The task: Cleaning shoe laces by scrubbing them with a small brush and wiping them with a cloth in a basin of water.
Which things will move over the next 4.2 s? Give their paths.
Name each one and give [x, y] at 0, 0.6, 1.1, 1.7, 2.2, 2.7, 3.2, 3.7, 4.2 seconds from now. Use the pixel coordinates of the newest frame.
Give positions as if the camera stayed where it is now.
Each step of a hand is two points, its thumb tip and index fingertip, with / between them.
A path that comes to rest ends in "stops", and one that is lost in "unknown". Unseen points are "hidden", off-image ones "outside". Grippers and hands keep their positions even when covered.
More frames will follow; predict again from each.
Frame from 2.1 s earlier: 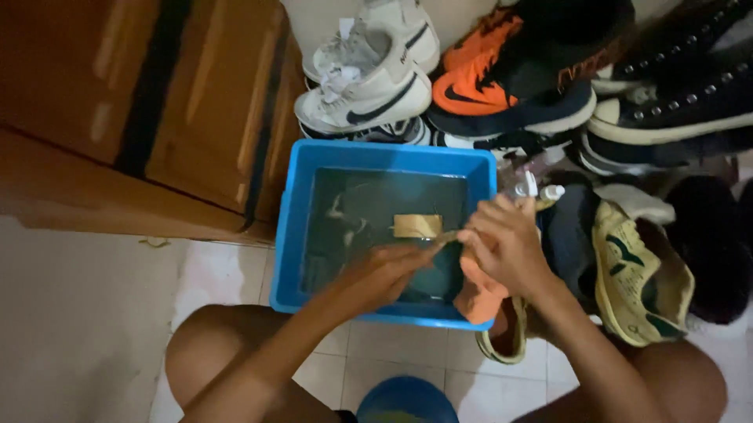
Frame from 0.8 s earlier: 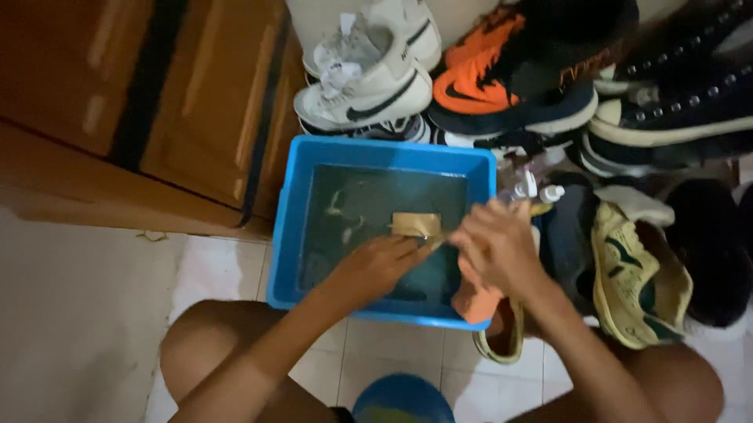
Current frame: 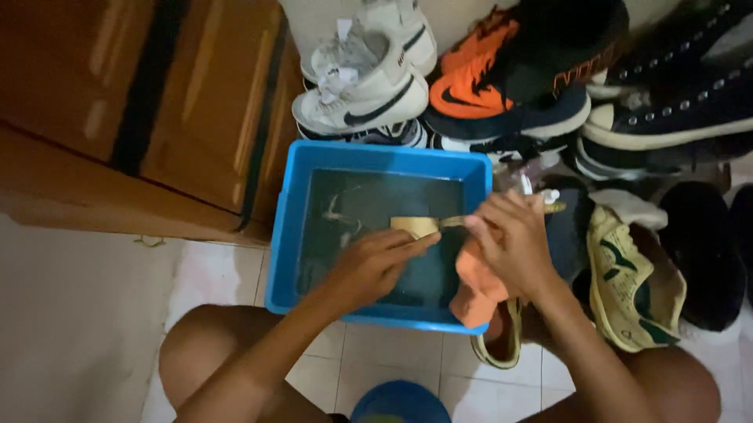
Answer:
yellow toothbrush: [488, 217] [456, 250] [444, 273] [449, 272] [469, 265] [467, 241] [471, 237] [466, 249] [478, 236]
beige shoelace: [418, 239] [424, 234] [409, 232] [398, 230] [404, 248] [415, 266] [416, 265] [418, 269] [421, 263]
left hand: [404, 252]/[440, 236] [422, 248]/[440, 219] [413, 241]/[423, 204] [399, 240]/[412, 197] [402, 264]/[422, 222] [415, 285]/[442, 249] [417, 285]/[444, 261] [421, 285]/[445, 249] [420, 288]/[444, 261]
right hand: [461, 219]/[478, 233] [421, 245]/[427, 242] [413, 264]/[416, 264] [436, 279]/[436, 287] [458, 273]/[452, 273] [457, 246]/[457, 256] [460, 250]/[458, 255] [444, 260]/[453, 266] [465, 245]/[463, 242]

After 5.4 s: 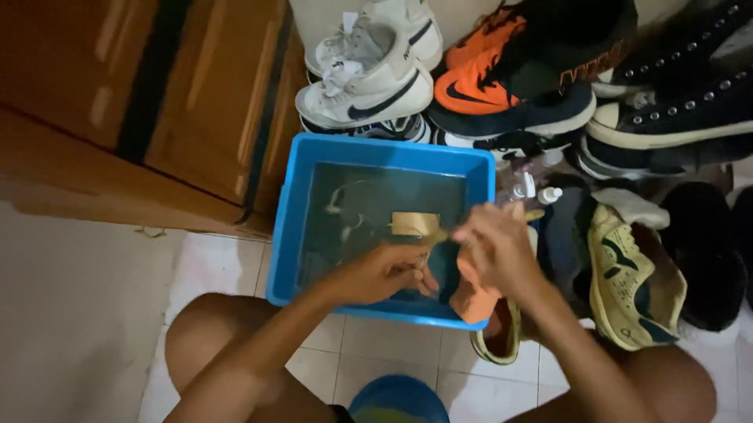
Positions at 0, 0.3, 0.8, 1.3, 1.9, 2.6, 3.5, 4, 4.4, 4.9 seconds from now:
yellow toothbrush: [480, 228] [469, 238] [473, 238] [481, 238] [468, 245] [465, 256] [456, 238] [445, 267] [446, 278] [456, 273]
beige shoelace: [422, 256] [422, 249] [423, 233] [425, 232] [418, 248] [417, 253] [426, 221] [406, 225] [395, 211] [402, 222]
left hand: [423, 273]/[434, 271] [419, 266]/[435, 261] [401, 252]/[428, 237] [396, 250]/[427, 223] [431, 261]/[439, 257] [428, 269]/[436, 251] [423, 237]/[437, 210] [414, 237]/[421, 195] [402, 225]/[407, 180] [405, 239]/[414, 189]
right hand: [458, 233]/[462, 241] [447, 239]/[457, 252] [446, 240]/[455, 250] [453, 225]/[471, 244] [436, 245]/[454, 257] [435, 251]/[451, 262] [424, 239]/[440, 255] [411, 267]/[438, 283] [421, 286]/[418, 281] [439, 288]/[440, 290]

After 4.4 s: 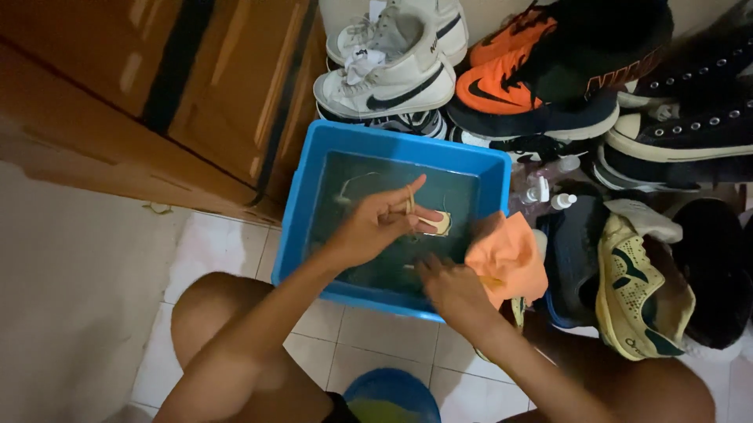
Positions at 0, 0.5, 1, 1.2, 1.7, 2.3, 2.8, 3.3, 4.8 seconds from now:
yellow toothbrush: [453, 275] [465, 269] [486, 226] [491, 228] [500, 220] [493, 228] [496, 224] [496, 231] [484, 236]
beige shoelace: [409, 203] [416, 215] [427, 247] [430, 249] [432, 248] [434, 242] [436, 229] [437, 227] [428, 256]
left hand: [415, 218]/[424, 173] [418, 233]/[429, 183] [427, 268]/[452, 222] [430, 270]/[454, 227] [431, 273]/[454, 232] [429, 259]/[448, 254] [408, 244]/[443, 223] [409, 252]/[442, 228] [430, 272]/[459, 236]
right hand: [427, 281]/[424, 276] [447, 283]/[448, 286] [465, 235]/[474, 245] [473, 233]/[480, 246] [472, 224]/[479, 233] [468, 229]/[480, 244] [466, 225]/[481, 239] [462, 228]/[475, 245] [463, 239]/[475, 253]

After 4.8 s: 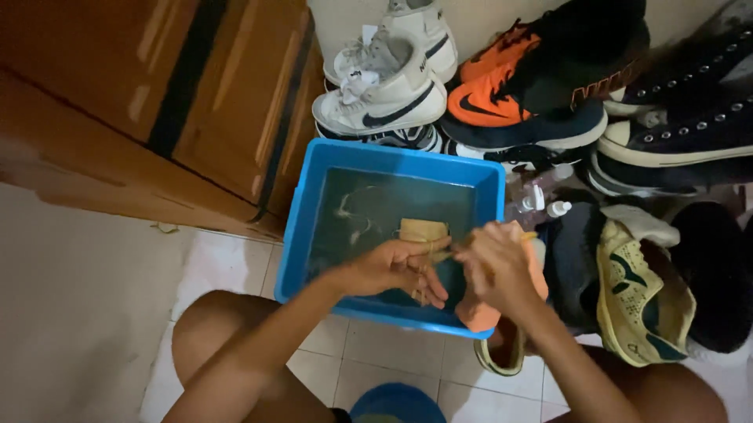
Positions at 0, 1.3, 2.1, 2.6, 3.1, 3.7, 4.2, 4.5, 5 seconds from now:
yellow toothbrush: [478, 248] [488, 228] [470, 264] [471, 277] [451, 286] [481, 251] [481, 239] [473, 252] [474, 257]
beige shoelace: [424, 269] [432, 243] [421, 230] [408, 221] [415, 231] [412, 246] [419, 251] [424, 254] [426, 258]
left hand: [426, 285]/[454, 248] [430, 273]/[451, 233] [415, 236]/[431, 211] [417, 238]/[422, 198] [419, 251]/[425, 204] [415, 268]/[425, 217] [421, 275]/[435, 223] [427, 281]/[443, 227] [427, 289]/[446, 237]
right hand: [458, 252]/[470, 264] [475, 227]/[473, 234] [437, 260]/[440, 268] [425, 290]/[447, 282] [439, 290]/[436, 298] [465, 256]/[469, 264] [461, 245]/[471, 253] [457, 260]/[456, 259] [448, 264]/[462, 274]

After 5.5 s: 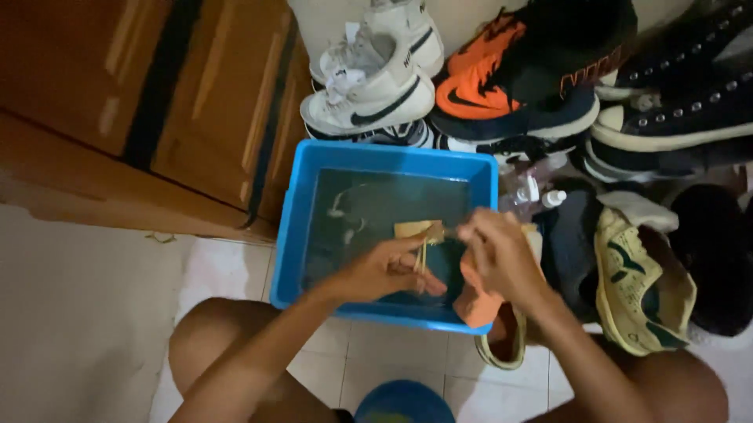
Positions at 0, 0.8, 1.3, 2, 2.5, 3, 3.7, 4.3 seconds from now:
yellow toothbrush: [480, 231] [471, 239] [465, 247] [467, 249] [463, 259] [465, 265] [456, 244] [460, 253]
beige shoelace: [421, 255] [422, 234] [420, 237] [420, 250] [421, 253] [422, 255] [424, 240] [417, 230]
left hand: [422, 283]/[436, 227] [400, 258]/[417, 250] [394, 268]/[417, 251] [427, 282]/[444, 226] [422, 286]/[443, 228] [421, 286]/[443, 230] [425, 273]/[444, 235] [410, 237]/[422, 217]
right hand: [465, 236]/[465, 240] [446, 245]/[459, 252] [441, 250]/[460, 266] [445, 249]/[457, 263] [448, 259]/[460, 273] [460, 269]/[452, 268] [433, 252]/[438, 244] [434, 257]/[439, 259]

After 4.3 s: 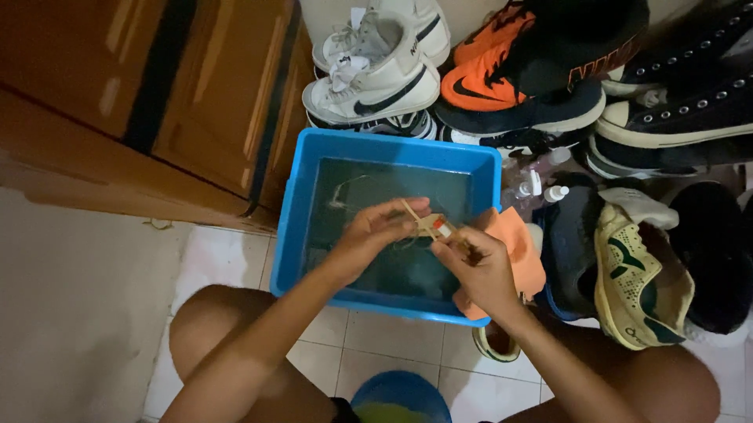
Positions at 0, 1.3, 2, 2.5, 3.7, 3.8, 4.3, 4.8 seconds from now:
yellow toothbrush: [461, 244] [486, 243] [464, 252] [465, 251] [465, 238] [470, 235] [470, 237] [471, 244]
beige shoelace: [419, 220] [405, 230] [410, 244] [409, 239] [412, 242] [414, 249] [416, 253] [416, 257]
left hand: [412, 227]/[425, 207] [407, 251]/[408, 188] [413, 263]/[416, 196] [411, 257]/[413, 194] [414, 260]/[414, 190] [414, 265]/[417, 195] [418, 274]/[431, 202] [416, 285]/[438, 209]
right hand: [435, 247]/[440, 250] [477, 248]/[471, 248] [456, 253]/[441, 255] [463, 255]/[449, 256] [461, 243]/[452, 238] [465, 241]/[457, 239] [463, 244]/[451, 239] [466, 249]/[456, 248]

